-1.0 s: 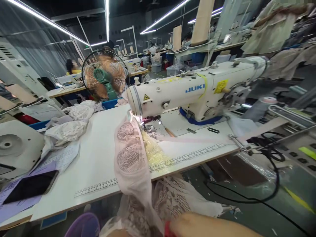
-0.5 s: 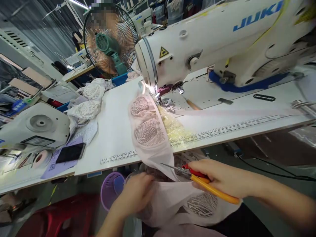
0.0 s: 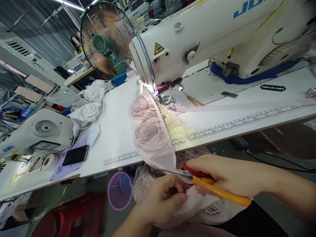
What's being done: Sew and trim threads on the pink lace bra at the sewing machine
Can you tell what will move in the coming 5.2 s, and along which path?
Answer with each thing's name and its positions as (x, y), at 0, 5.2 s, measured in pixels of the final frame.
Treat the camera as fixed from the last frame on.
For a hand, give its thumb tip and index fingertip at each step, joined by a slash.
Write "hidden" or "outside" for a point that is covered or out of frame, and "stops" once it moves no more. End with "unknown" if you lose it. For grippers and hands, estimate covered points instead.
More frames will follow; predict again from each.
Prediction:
pink lace bra: (195, 209) (182, 209)
left hand: (188, 197)/(179, 199) (175, 187)/(164, 171)

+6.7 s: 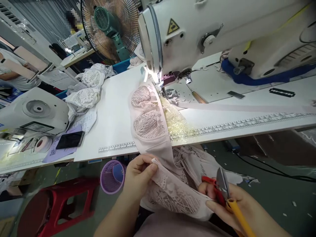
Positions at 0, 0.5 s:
scissors with red and orange handles: (227, 198) (231, 166)
pink lace bra: (177, 194) (183, 200)
left hand: (156, 164)/(155, 166) (199, 178)/(190, 178)
right hand: (202, 196)/(210, 203) (208, 177)/(211, 170)

